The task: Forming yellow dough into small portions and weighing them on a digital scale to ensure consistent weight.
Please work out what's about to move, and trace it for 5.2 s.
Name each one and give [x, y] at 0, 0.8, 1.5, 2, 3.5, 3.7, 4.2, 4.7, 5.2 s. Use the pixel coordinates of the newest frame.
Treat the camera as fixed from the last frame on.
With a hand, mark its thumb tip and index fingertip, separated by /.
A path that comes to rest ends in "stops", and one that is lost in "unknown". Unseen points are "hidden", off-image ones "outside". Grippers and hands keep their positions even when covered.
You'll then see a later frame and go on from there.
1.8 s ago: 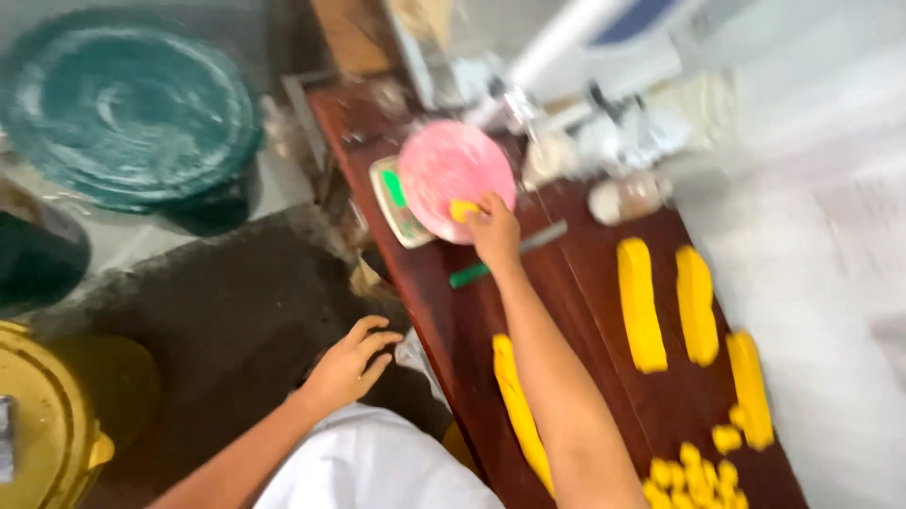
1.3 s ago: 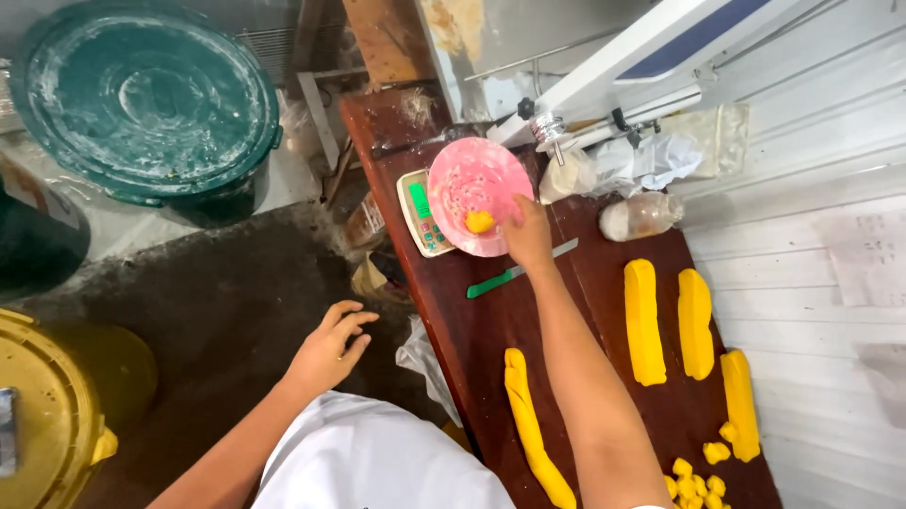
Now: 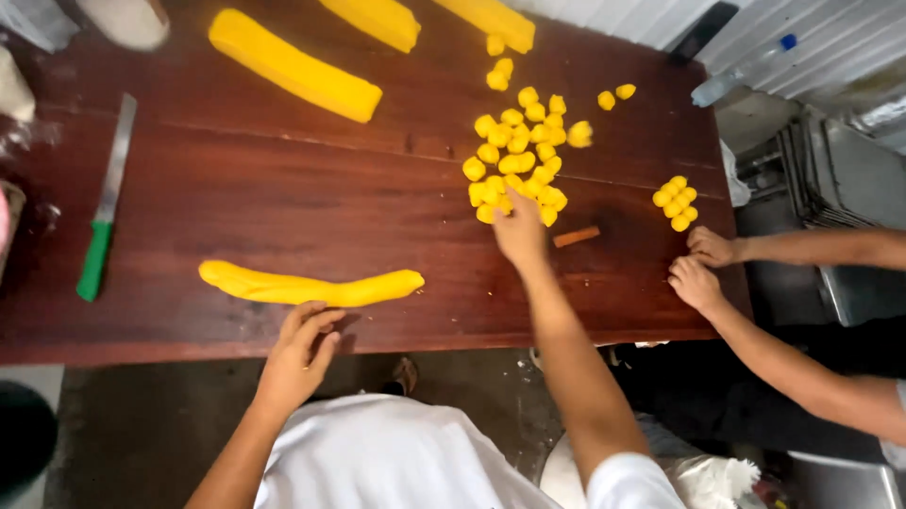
long thin yellow dough rope: [311, 290] [310, 299] [306, 291] [312, 283] [301, 286] [296, 285] stops
left hand: [335, 336]/[343, 315] [383, 327]/[382, 273] [406, 274]/[399, 287] [436, 283]/[413, 280] [383, 301]/[405, 236] [379, 303]/[384, 235] [385, 268]/[378, 287] [409, 286]/[383, 268] [369, 296]/[364, 279]
right hand: [495, 212]/[506, 190] [404, 309]/[403, 279] [401, 267]/[410, 275] [429, 355]/[424, 348] [468, 250]/[485, 215] [371, 300]/[382, 275] [375, 264]/[385, 268] [441, 305]/[426, 283] [362, 290]/[364, 272]

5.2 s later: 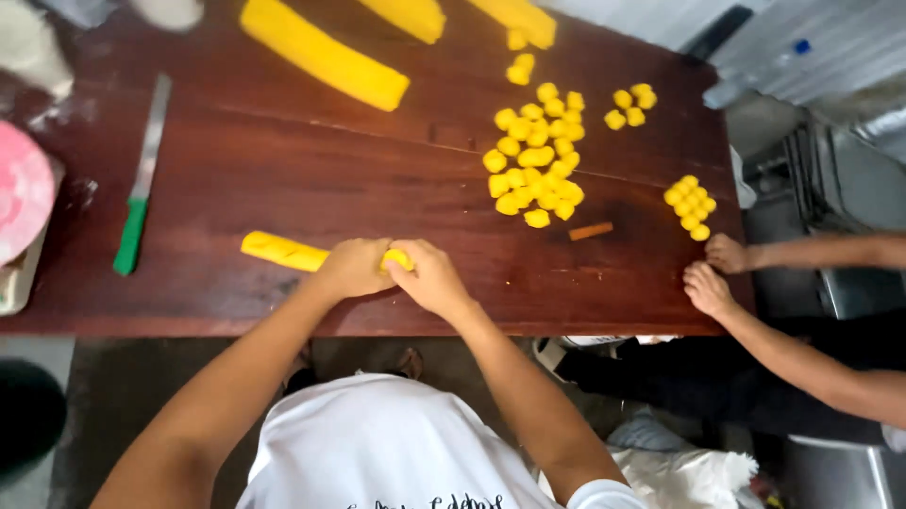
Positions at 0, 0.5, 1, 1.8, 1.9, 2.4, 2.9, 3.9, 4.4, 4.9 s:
long thin yellow dough rope: [319, 260] [356, 277] [379, 276] [355, 282] [358, 282] [380, 276] [364, 281] [404, 266] [381, 275] [364, 286]
left hand: [394, 274]/[388, 258] [446, 277]/[425, 277] [436, 292]/[462, 236] [437, 271]/[419, 285] [434, 288]/[421, 286] [420, 286]/[438, 224] [437, 280]/[425, 270] [408, 284]/[427, 220] [419, 275]/[410, 266] [429, 276]/[412, 282]
right hand: [389, 267]/[391, 249] [443, 256]/[445, 263] [497, 245]/[510, 224] [432, 261]/[433, 270] [434, 269]/[435, 275] [412, 289]/[426, 258] [425, 262]/[429, 237] [451, 230]/[466, 199] [412, 267]/[416, 240] [427, 263]/[428, 271]

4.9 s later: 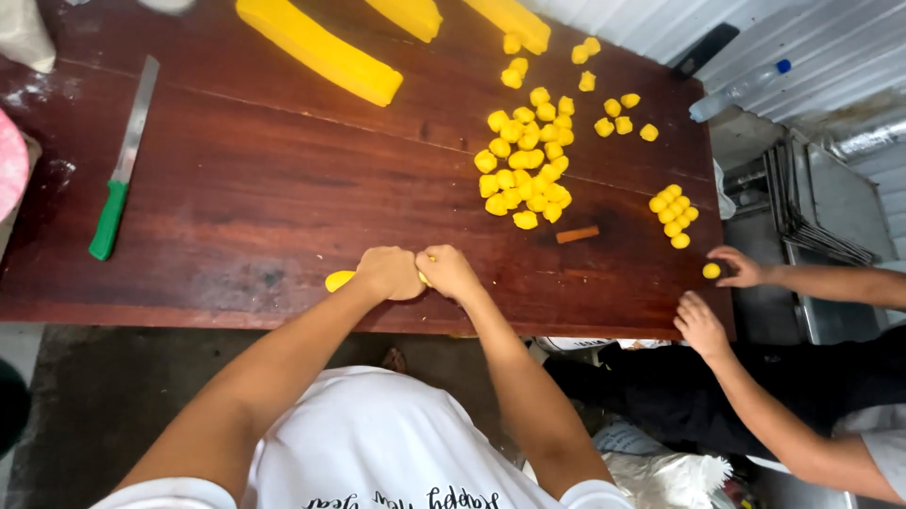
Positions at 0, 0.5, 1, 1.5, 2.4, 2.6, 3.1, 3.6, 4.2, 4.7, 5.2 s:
long thin yellow dough rope: [354, 280] [401, 266] [391, 267] [394, 274] [391, 245] [385, 250] [412, 208] [377, 231] [438, 246] [359, 286] [107, 401]
small yellow dough piece: hidden hidden hidden hidden hidden hidden hidden hidden hidden [383, 265] [6, 256]
left hand: [419, 271]/[402, 277] [403, 283]/[422, 223] [411, 274]/[402, 266] [430, 259]/[422, 270] [372, 253]/[342, 220] [284, 289]/[264, 257] [213, 301]/[203, 270] [387, 252]/[380, 214] [439, 257]/[428, 249] [382, 279]/[366, 298] [115, 375]/[116, 391]
right hand: [418, 259]/[419, 267] [434, 241]/[450, 209] [401, 266]/[407, 234] [423, 248]/[429, 259] [437, 237]/[471, 206] [326, 292]/[363, 248] [368, 176]/[409, 156] [376, 232]/[384, 216] [440, 240]/[443, 222] [371, 271]/[380, 278] [23, 277]/outside

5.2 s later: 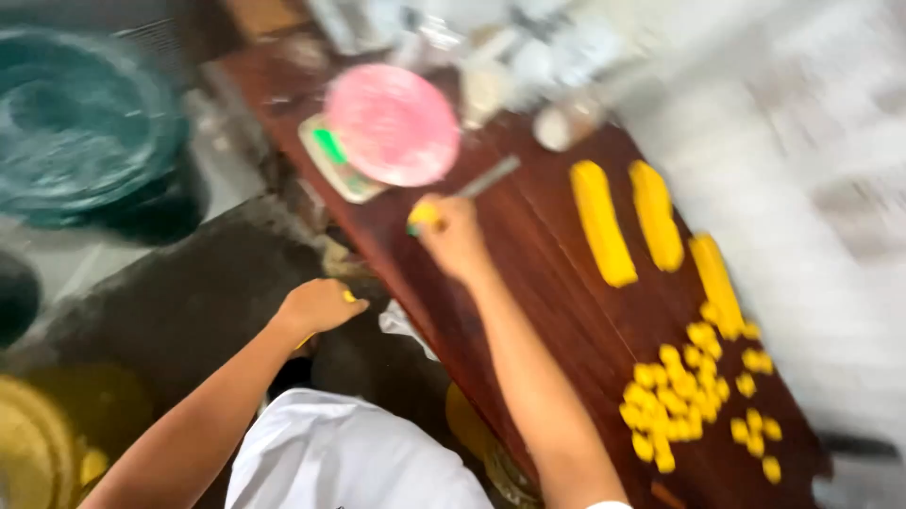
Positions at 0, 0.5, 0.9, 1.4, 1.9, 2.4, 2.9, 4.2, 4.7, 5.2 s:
long thin yellow dough rope: [328, 311] [173, 421] [182, 399] [176, 418] [173, 433] [202, 434] [257, 374] [581, 390] [569, 377] [508, 293]
small yellow dough piece: [423, 215] [399, 144] [399, 144] [400, 145] [399, 143] [406, 148] [579, 370] hidden hidden hidden
left hand: [362, 306]/[339, 310] [199, 386]/[186, 406] [210, 359]/[196, 386] [203, 375]/[191, 404] [198, 387]/[192, 416] [226, 403]/[213, 417] [289, 375]/[254, 379] [566, 400]/[564, 384] [566, 383]/[555, 374] [514, 295]/[502, 297]
right hand: [415, 229]/[416, 210] [429, 135]/[436, 120] [438, 153]/[445, 132] [414, 144]/[419, 123] [409, 143]/[414, 124] [405, 158]/[407, 140] [590, 376]/[583, 364] [593, 396]/[623, 375] [596, 368]/[591, 371] [530, 277]/[529, 275]

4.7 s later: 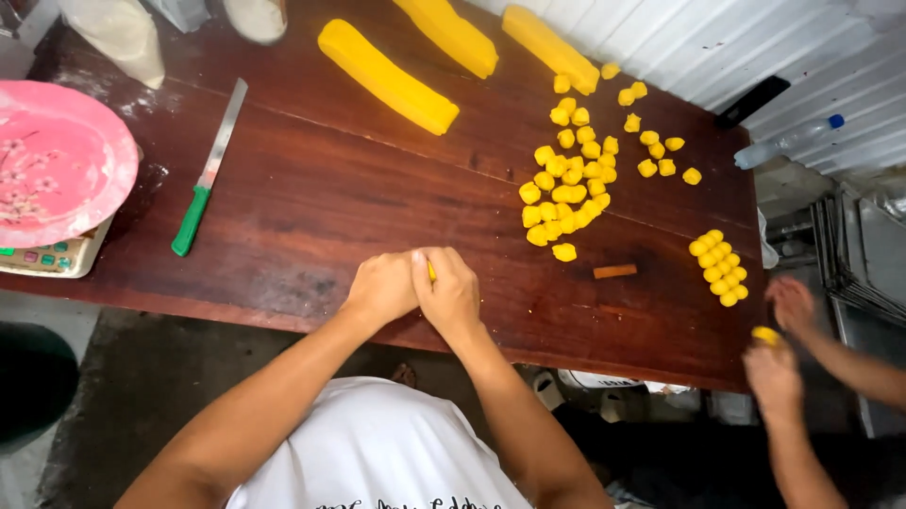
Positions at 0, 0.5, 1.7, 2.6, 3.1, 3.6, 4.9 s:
long thin yellow dough rope: [422, 273] [298, 247] outside outside [14, 391] outside [108, 414]
small yellow dough piece: hidden [312, 230] [38, 170] [40, 169] outside outside [68, 185]
left hand: [427, 278]/[415, 276] [307, 243]/[304, 252] outside outside [26, 357]/[41, 360] outside/[24, 287] [133, 384]/[143, 400]
right hand: [415, 257]/[418, 261] [288, 221]/[290, 218] [74, 124]/[60, 91] [65, 174]/[18, 146] outside outside [45, 137]/[29, 105]

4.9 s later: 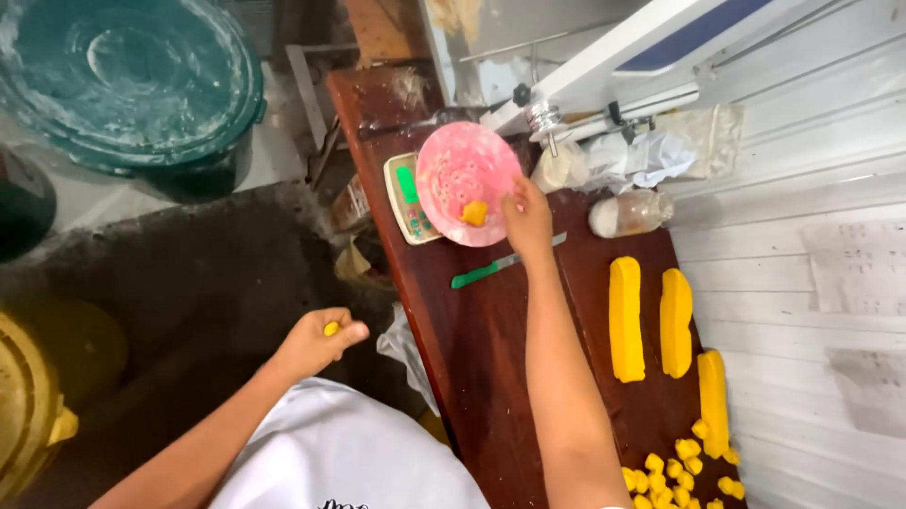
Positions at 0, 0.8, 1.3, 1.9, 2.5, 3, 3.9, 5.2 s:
long thin yellow dough rope: [330, 329] [327, 321] [338, 324] [467, 422] [529, 495] [569, 476] [494, 453] [524, 446]
small yellow dough piece: [474, 213] [474, 210] [479, 209] outside hidden hidden hidden hidden
left hand: [364, 333]/[350, 343] [343, 308]/[344, 288] [339, 342]/[348, 296] [466, 433]/[477, 409] [490, 420]/[493, 408] [457, 386]/[461, 373] [540, 455]/[553, 438] [507, 438]/[497, 430]
right hand: [504, 196]/[515, 176] [494, 211]/[501, 189] [477, 222]/[487, 200] outside [520, 506]/[547, 484] [593, 450]/[613, 470] [505, 500]/[510, 491] [537, 443]/[544, 434]

